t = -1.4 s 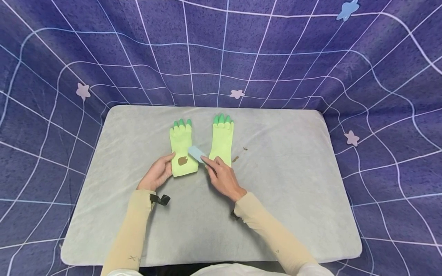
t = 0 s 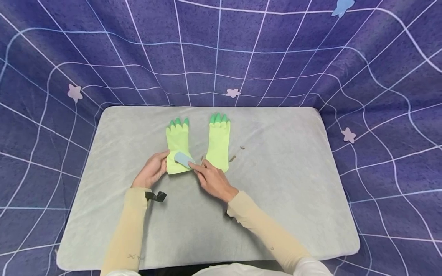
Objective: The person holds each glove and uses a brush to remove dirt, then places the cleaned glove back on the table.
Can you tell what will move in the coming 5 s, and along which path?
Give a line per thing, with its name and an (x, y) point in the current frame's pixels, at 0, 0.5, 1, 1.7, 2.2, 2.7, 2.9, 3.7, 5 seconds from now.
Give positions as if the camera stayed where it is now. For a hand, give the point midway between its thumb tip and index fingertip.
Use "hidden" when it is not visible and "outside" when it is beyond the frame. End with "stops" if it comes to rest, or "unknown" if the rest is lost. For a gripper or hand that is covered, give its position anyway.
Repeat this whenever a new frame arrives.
light blue brush: (185, 160) (184, 155) (188, 159) (189, 157) (186, 154) (187, 155) (189, 157) (189, 157) (189, 152)

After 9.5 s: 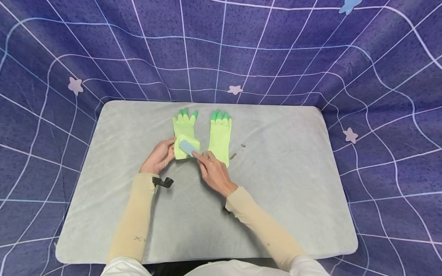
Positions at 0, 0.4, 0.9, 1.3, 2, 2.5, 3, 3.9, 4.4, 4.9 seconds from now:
light green rubber glove: (185, 135) (184, 135) (181, 135) (178, 136) (175, 139) (172, 139) stops
light blue brush: (189, 149) (192, 152) (199, 160) (204, 161) (218, 158) (242, 152) (260, 149) (269, 145) (271, 140) (274, 138)
left hand: (174, 137) (173, 137) (168, 139) (165, 142) (163, 148) (159, 148) (157, 150) stops
right hand: (192, 157) (196, 160) (200, 166) (205, 167) (219, 164) (242, 159) (258, 155) (269, 151) (270, 148) (272, 146)

